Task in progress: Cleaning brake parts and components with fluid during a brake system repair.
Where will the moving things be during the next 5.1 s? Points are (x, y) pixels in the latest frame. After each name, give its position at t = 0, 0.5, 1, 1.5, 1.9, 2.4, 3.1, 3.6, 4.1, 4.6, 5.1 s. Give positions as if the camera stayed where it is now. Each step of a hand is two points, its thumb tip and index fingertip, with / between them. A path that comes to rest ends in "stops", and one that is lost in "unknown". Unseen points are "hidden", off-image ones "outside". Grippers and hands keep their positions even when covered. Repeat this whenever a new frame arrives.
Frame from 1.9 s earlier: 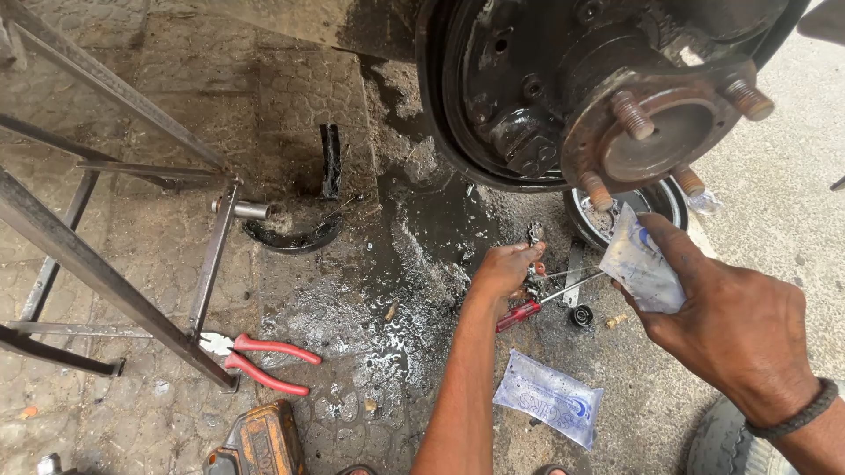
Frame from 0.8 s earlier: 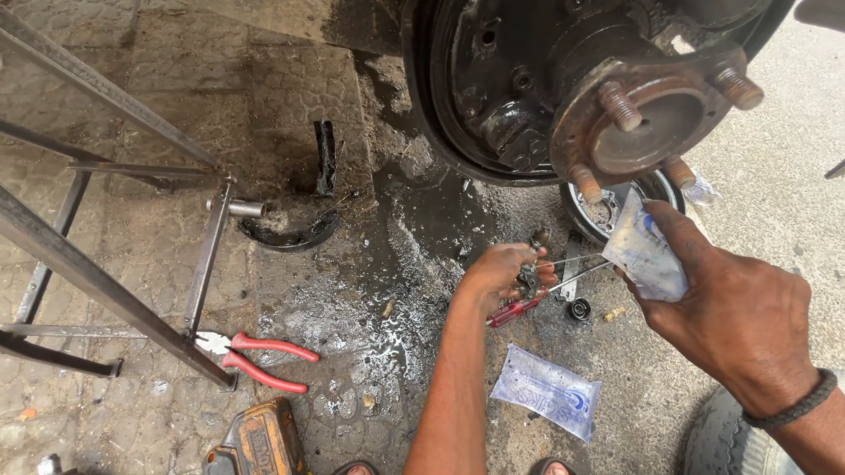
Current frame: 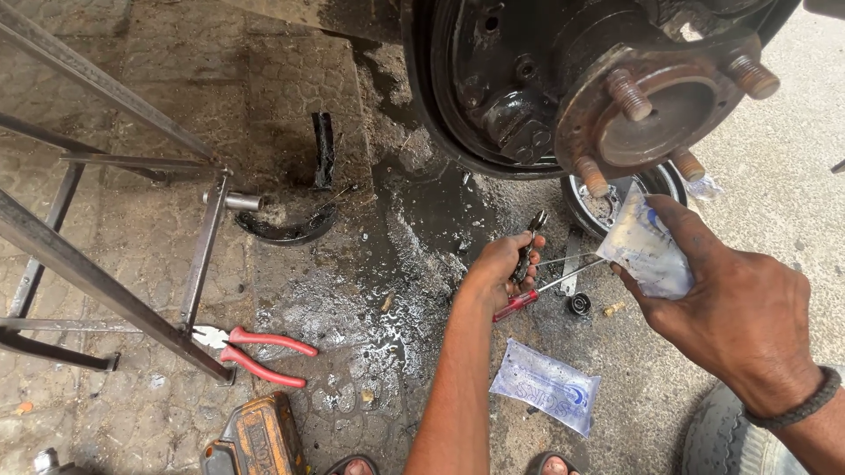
squeezed plastic water pouch: (646, 247) (646, 245) (649, 242) (653, 244) (665, 242) (664, 244) (663, 245) (671, 238) (662, 238) stops
small dark metal brake adjuster: (527, 251) (530, 247) (529, 250) (532, 241) (530, 257) (536, 247) (539, 253) (547, 258) (513, 254) (516, 266) (518, 260)
left hand: (524, 237)/(543, 248) (525, 237)/(545, 248) (520, 240)/(524, 230) (551, 242)/(530, 231) (532, 232)/(540, 241) (537, 234)/(540, 230) (535, 256)/(539, 239) (551, 229)/(550, 252) (512, 261)/(496, 249) (506, 275)/(494, 266) (504, 261)/(496, 258)
right hand: (624, 280)/(666, 208) (625, 276)/(666, 207) (633, 280)/(660, 199) (643, 278)/(671, 204) (647, 277)/(690, 196) (645, 276)/(691, 210) (639, 270)/(690, 203) (643, 262)/(703, 217) (630, 263)/(684, 220) stops

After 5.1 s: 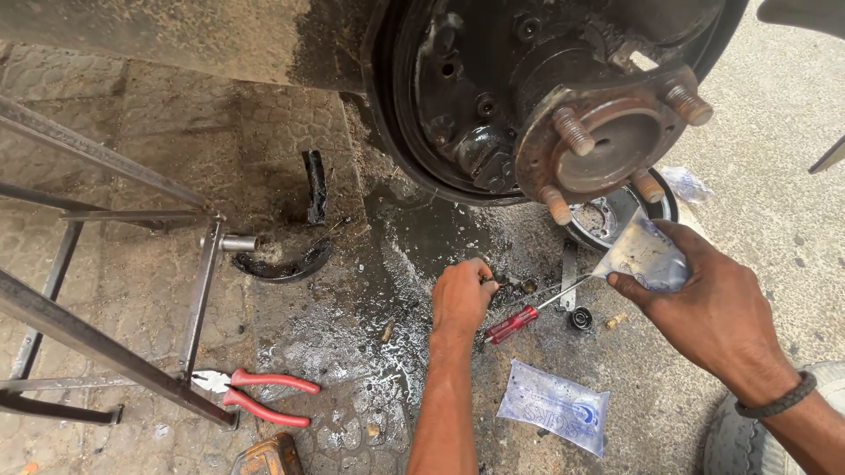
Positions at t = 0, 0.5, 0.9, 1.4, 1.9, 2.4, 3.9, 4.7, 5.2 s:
squeezed plastic water pouch: (643, 256) (638, 255) (628, 260) (628, 261) (617, 265) (621, 260) (624, 247) stops
left hand: (496, 286)/(488, 283) (497, 293)/(490, 279) (501, 296)/(490, 287) (502, 300)/(493, 286) (501, 299)/(492, 297) (503, 289)/(499, 295) (504, 293)/(513, 278) (510, 297)/(516, 284) (507, 293)/(496, 273)
right hand: (618, 285)/(666, 236) (616, 282)/(660, 217) (613, 288)/(642, 222) (611, 292)/(644, 223) (597, 292)/(633, 223) (598, 282)/(636, 212) (602, 268)/(636, 201) (609, 270)/(648, 201) (610, 275)/(646, 206)

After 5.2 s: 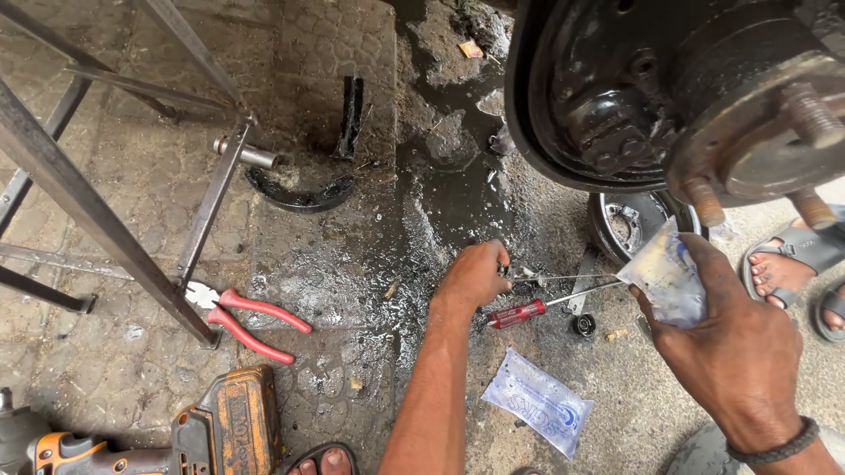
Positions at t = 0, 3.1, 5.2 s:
small dark metal brake adjuster: (522, 277) (650, 326) (650, 326)
black brake drum: (643, 224) (693, 244) (688, 259)
left hand: (511, 288)/(505, 266) (642, 275)/(642, 279) (729, 336)/(710, 295)

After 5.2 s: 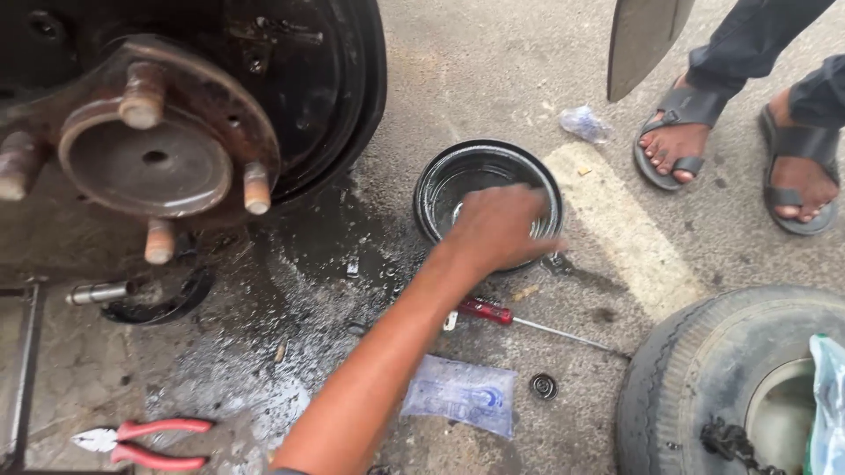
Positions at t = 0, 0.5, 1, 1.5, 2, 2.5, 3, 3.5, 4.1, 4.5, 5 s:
squeezed plastic water pouch: hidden hidden hidden (440, 326) (428, 340) (352, 374) (407, 364) (365, 396) (378, 384) (355, 389) (366, 381)
black brake drum: (487, 201) (506, 216) (278, 287) (240, 278) (237, 298) (231, 290) (259, 303) (241, 313) (261, 310) (251, 315) (277, 320)
left hand: (561, 259)/(539, 222) (475, 267)/(478, 257) (243, 356)/(268, 334) (154, 454)/(191, 371) (303, 368)/(304, 311) (233, 411)/(252, 339) (328, 378)/(317, 346) (259, 436)/(252, 356) (303, 400)/(284, 364) (231, 410)/(244, 353) (316, 417)/(300, 379)

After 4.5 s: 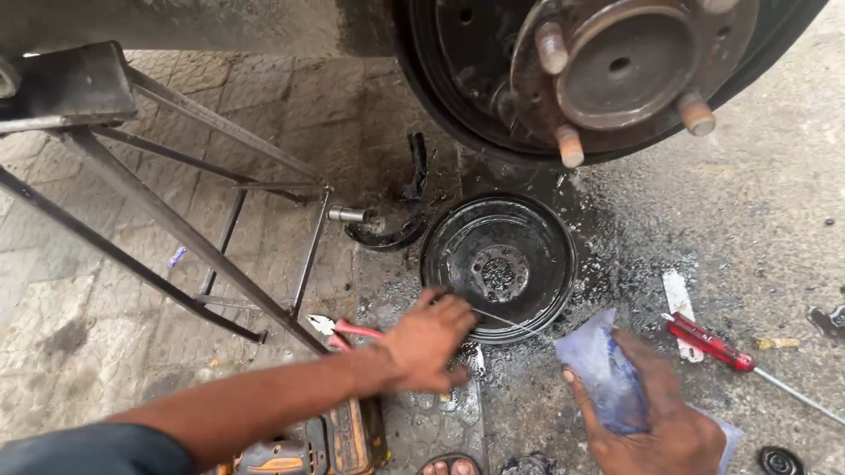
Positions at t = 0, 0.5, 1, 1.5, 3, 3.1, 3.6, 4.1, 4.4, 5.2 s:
squeezed plastic water pouch: (605, 373) (618, 370) (624, 386) (686, 388) (726, 359) (727, 358) (797, 353) (837, 375) (810, 385) (759, 409)
black brake drum: (498, 269) (526, 281) (510, 284) (562, 275) (566, 272) (564, 277) (551, 270) (567, 252) (561, 260) (565, 266)
left hand: (442, 347)/(462, 301) (520, 383)/(507, 343) (425, 326)/(451, 296) (554, 362)/(543, 329) (533, 295)/(502, 232) (554, 281)/(518, 223) (650, 277)/(584, 205) (691, 347)/(639, 260) (686, 340)/(635, 261) (624, 396)/(618, 328)
right hand: (584, 380)/(625, 329) (592, 377)/(638, 330) (595, 387)/(645, 348) (650, 385)/(704, 350) (679, 352)/(735, 331) (696, 346)/(757, 329) (755, 343)/(827, 335) (793, 359)/outside (774, 372)/(842, 355) (733, 397)/(782, 386)

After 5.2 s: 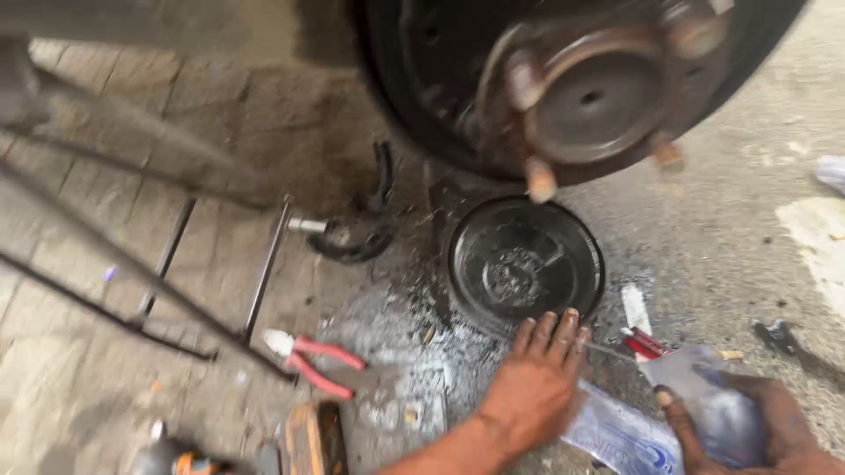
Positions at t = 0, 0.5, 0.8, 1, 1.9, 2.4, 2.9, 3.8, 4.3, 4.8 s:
squeezed plastic water pouch: (706, 402) (668, 388) (649, 379) (635, 378) (703, 335) (741, 352) (751, 362) (709, 367) (655, 370) (643, 382)
left hand: (582, 395)/(577, 328) (479, 358)/(500, 306) (446, 336)/(486, 295) (434, 311)/(461, 256) (589, 254)/(529, 204) (595, 259)/(554, 198) (630, 344)/(604, 259) (597, 394)/(588, 309) (512, 375)/(516, 314) (433, 328)/(464, 277)
right hand: (683, 392)/(727, 380) (631, 383)/(675, 357) (616, 380)/(657, 358) (610, 366)/(651, 352) (669, 327)/(722, 322) (708, 343)/(757, 339) (722, 358)/(773, 346) (679, 368)/(722, 346) (629, 375)/(654, 354) (623, 377)/(651, 360)

